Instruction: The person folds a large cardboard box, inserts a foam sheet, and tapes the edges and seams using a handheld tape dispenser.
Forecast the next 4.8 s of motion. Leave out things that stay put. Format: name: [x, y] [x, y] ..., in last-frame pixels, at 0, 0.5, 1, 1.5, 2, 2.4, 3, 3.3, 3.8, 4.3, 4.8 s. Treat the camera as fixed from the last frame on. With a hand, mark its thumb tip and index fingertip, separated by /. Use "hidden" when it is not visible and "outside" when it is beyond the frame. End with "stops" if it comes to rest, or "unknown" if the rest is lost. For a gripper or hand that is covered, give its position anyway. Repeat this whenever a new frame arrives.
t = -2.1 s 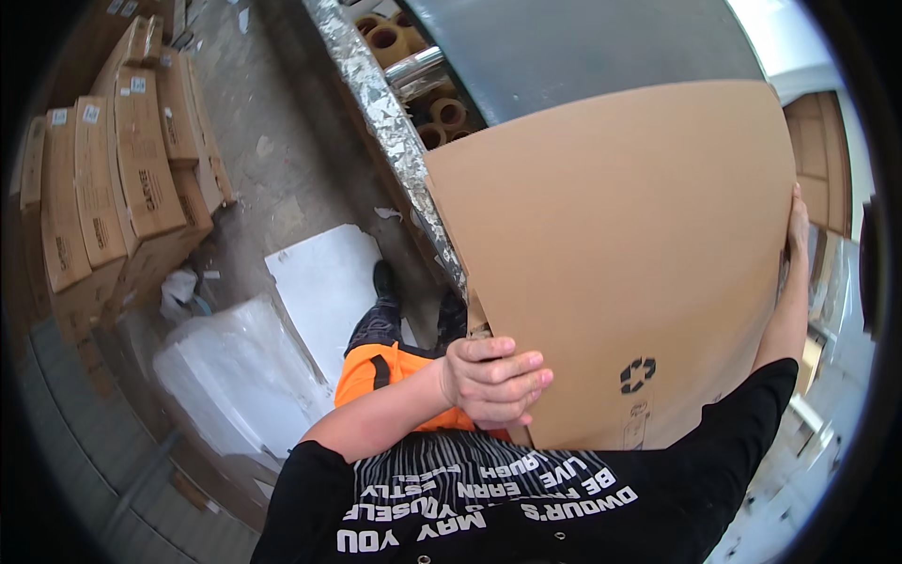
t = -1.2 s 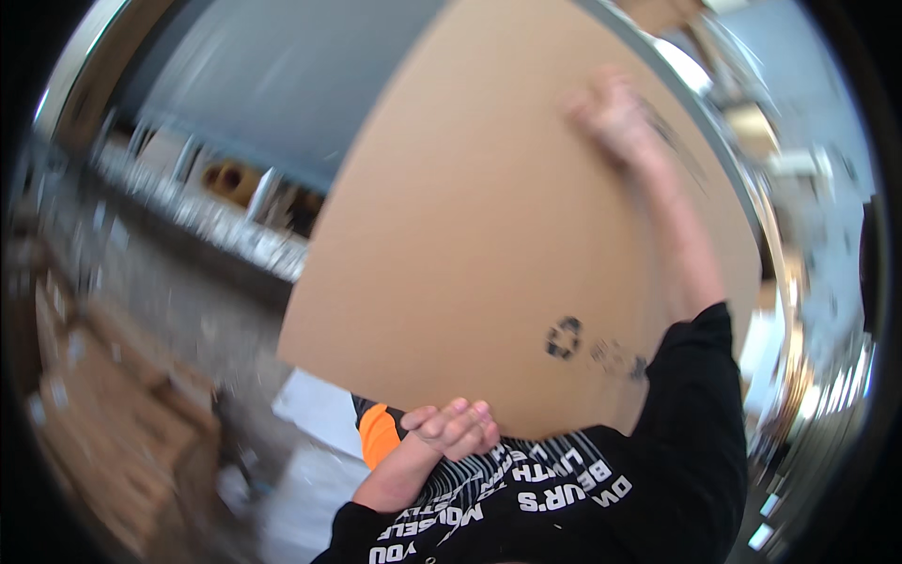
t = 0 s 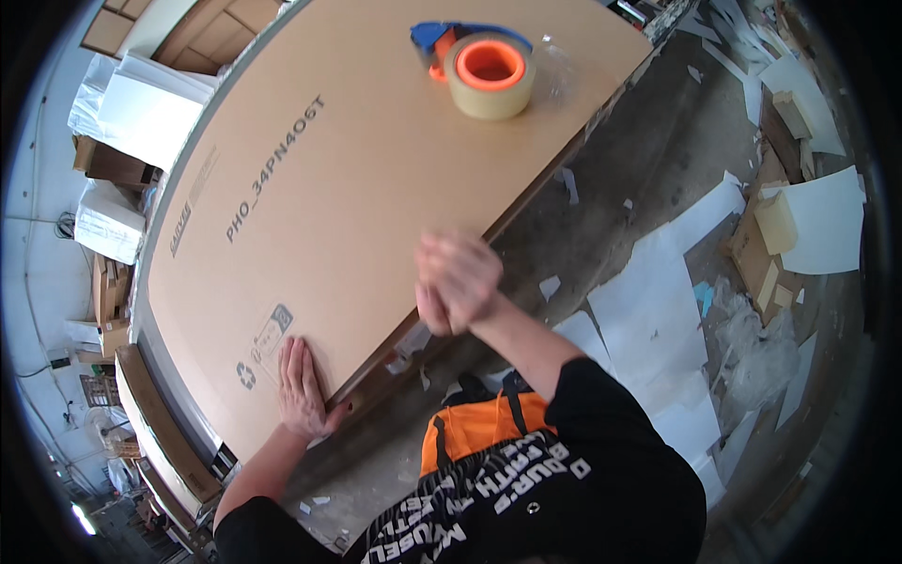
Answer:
large flat cardboard box: [345, 190] [338, 194] [310, 235] [328, 221] [344, 200] [353, 181] [373, 173] [368, 172] [387, 154] [364, 181] [289, 239]
blue and orange tape dispenser: [482, 69] [482, 69] [485, 77] [493, 51] [472, 51] [455, 99] [455, 99] [455, 99] [455, 99] [455, 99] [413, 127]
left hand: [346, 401]/[307, 350] [343, 395]/[304, 343] [371, 374]/[353, 324] [365, 371]/[350, 323] [359, 374]/[342, 328] [353, 378]/[335, 334] [348, 379]/[326, 337] [347, 388]/[329, 345] [345, 393]/[320, 351] [338, 392]/[312, 352] [343, 387]/[325, 346]
right hand: [430, 293]/[426, 271] [416, 258]/[422, 252] [511, 73]/[504, 43] [503, 46]/[480, 1] [463, 48]/[452, 26] [605, 94]/[590, 108] [587, 114]/[597, 126] [580, 123]/[567, 140] [577, 98]/[600, 100] [494, 196]/[532, 177] [423, 126]/[430, 101]

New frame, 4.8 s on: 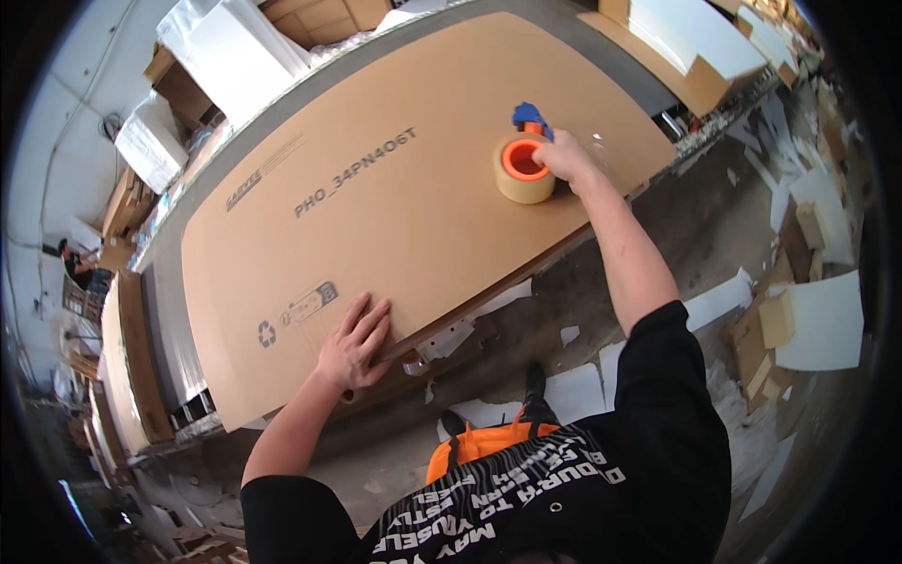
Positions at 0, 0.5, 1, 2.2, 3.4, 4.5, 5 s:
large flat cardboard box: [388, 211] [407, 201] [397, 208] [412, 196] [417, 197] [406, 192] [383, 206]
blue and orange tape dispenser: [526, 158] [431, 281] [477, 323] [304, 355] [317, 406] [343, 419] [442, 423]
left hand: [387, 362]/[388, 316] [394, 352]/[398, 311] [383, 359]/[389, 320] [289, 413]/[269, 374] [300, 413]/[269, 369] [304, 410]/[265, 362] [347, 394]/[305, 342]
right hand: [532, 160]/[537, 143] [433, 275]/[444, 249] [477, 357]/[482, 343] [317, 345]/[318, 304] [330, 424]/[336, 416] [362, 421]/[369, 403] [445, 421]/[455, 399]

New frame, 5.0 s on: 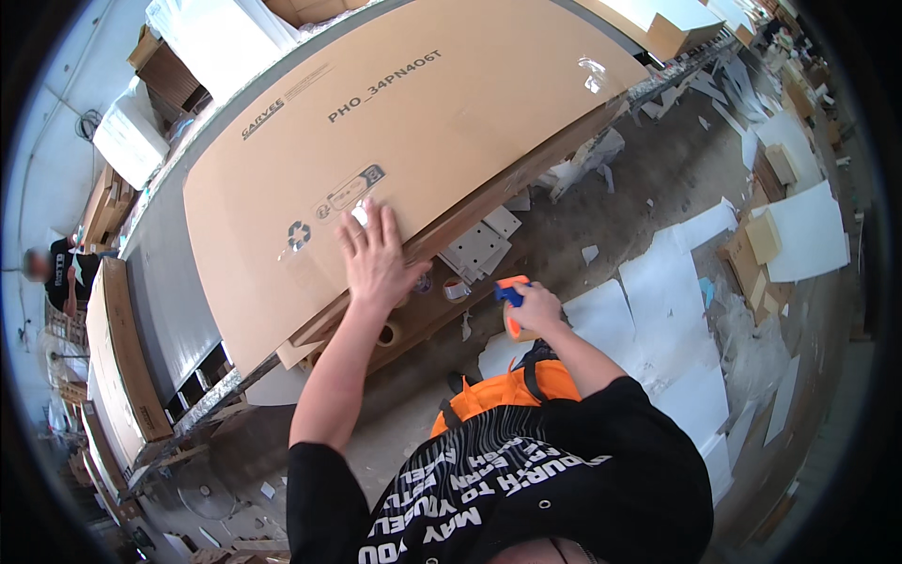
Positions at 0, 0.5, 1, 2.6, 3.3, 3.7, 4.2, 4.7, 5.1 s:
large flat cardboard box: [402, 141] [386, 153] [378, 156] [378, 156] [378, 156] [382, 171] [368, 175] [345, 203] [355, 149]
blue and orange tape dispenser: [516, 303] [611, 192] [570, 189] [479, 198] [471, 207] [449, 211] [591, 111] [594, 111] [643, 93]
left hand: [427, 267]/[382, 209] [539, 151]/[507, 152] [509, 171]/[520, 177] [265, 364]/[273, 372] [253, 382]/[255, 370] [417, 259]/[369, 210] [432, 271]/[382, 205] [582, 135]/[561, 97] [566, 124]/[526, 82]
right hand: [513, 307]/[517, 286] [620, 215]/[614, 176] [597, 202]/[572, 192] [523, 195]/[475, 203] [514, 204]/[470, 212] [479, 232]/[447, 228] [618, 123]/[596, 117] [618, 125]/[600, 116] [652, 124]/[641, 122]

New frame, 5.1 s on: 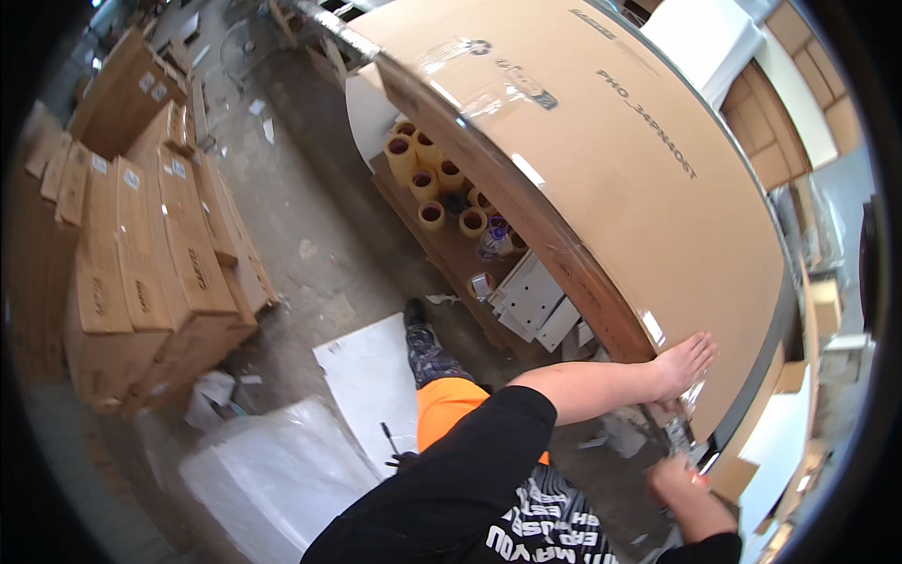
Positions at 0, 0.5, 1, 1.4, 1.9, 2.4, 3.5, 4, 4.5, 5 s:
large flat cardboard box: [620, 176] [605, 160] [585, 128] [587, 125] [576, 107] [513, 66] stops
blue and orange tape dispenser: [692, 477] [594, 370] [451, 74] [373, 56] [446, 64] [424, 93] [398, 214] [404, 239] [372, 174] [351, 129]
left hand: [668, 398]/[710, 352] [438, 124]/[464, 72] [383, 85]/[399, 29] [385, 86]/[398, 37] [349, 62]/[354, 26] [373, 68]/[411, 81] [388, 209]/[398, 217] [395, 241]/[423, 244] [367, 158]/[376, 149] [338, 96]/[341, 92]
right hand: [661, 489]/[662, 477] [595, 403]/[628, 345] [454, 100]/[450, 59] [374, 48]/[388, 50] [454, 93]/[439, 51] [446, 127]/[395, 81] [384, 244]/[362, 204] [408, 281]/[390, 224] [380, 219]/[349, 165] [361, 160]/[348, 106]

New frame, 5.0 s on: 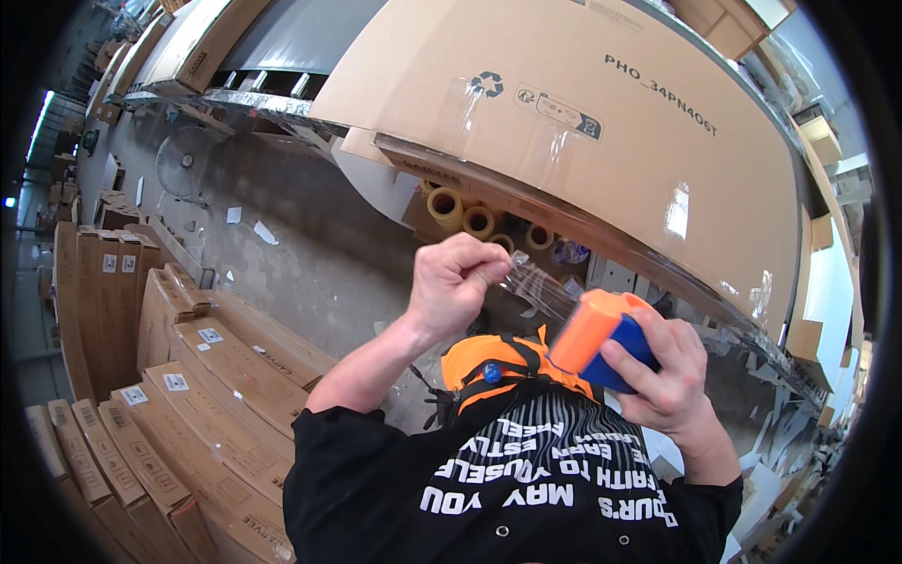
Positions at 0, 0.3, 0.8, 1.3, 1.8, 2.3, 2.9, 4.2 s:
large flat cardboard box: [613, 134] [613, 134] [613, 134] [604, 113] [615, 131] [653, 145] [634, 142] [587, 64]
blue and orange tape dispenser: [606, 341] [552, 253] [537, 173] [555, 161] [716, 259] [813, 357] [780, 386] [698, 109]
left hand: [500, 264]/[507, 262] [374, 143]/[379, 144] [379, 130]/[373, 135] [419, 124]/[410, 103] [342, 121]/[328, 107] [703, 293]/[713, 238] [716, 310]/[732, 271] [443, 24]/[429, 13]
right hand: [625, 362]/[609, 330] [625, 279]/[592, 227] [585, 232]/[558, 188] [567, 224]/[560, 203] [662, 290]/[660, 275] [745, 349]/[746, 332] [724, 393]/[718, 383] [655, 226]/[663, 193]

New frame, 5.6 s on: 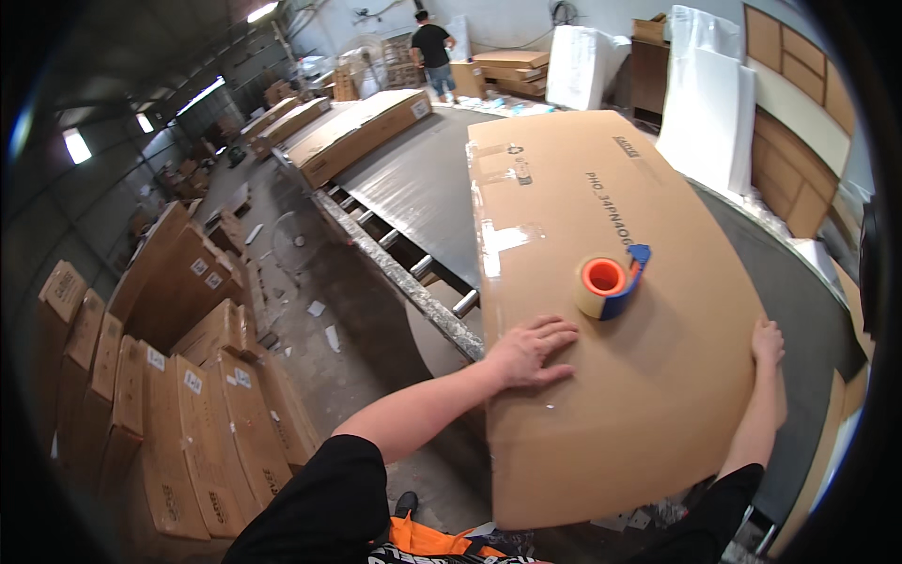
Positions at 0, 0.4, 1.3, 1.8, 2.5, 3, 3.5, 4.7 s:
large flat cardboard box: [613, 275] [574, 338] [549, 352] [535, 320] [556, 299] [535, 308] [541, 313] [536, 308]
blue and orange tape dispenser: [610, 282] [610, 282] [610, 282] [610, 282] [506, 292] [635, 453] [552, 511] [549, 515]
left hand: [569, 370]/[572, 334] [461, 354]/[470, 320] [403, 382]/[416, 353] [459, 471]/[513, 450] [533, 475]/[580, 453] [536, 465]/[592, 427] [528, 460]/[610, 440] [517, 445]/[603, 434]
right hand: [760, 318]/[770, 328] [697, 430]/[716, 443] outside/[539, 552] [548, 523]/[562, 528] [509, 296]/[545, 311] [630, 459]/[668, 440] [538, 513]/[558, 508] [518, 503]/[530, 496]

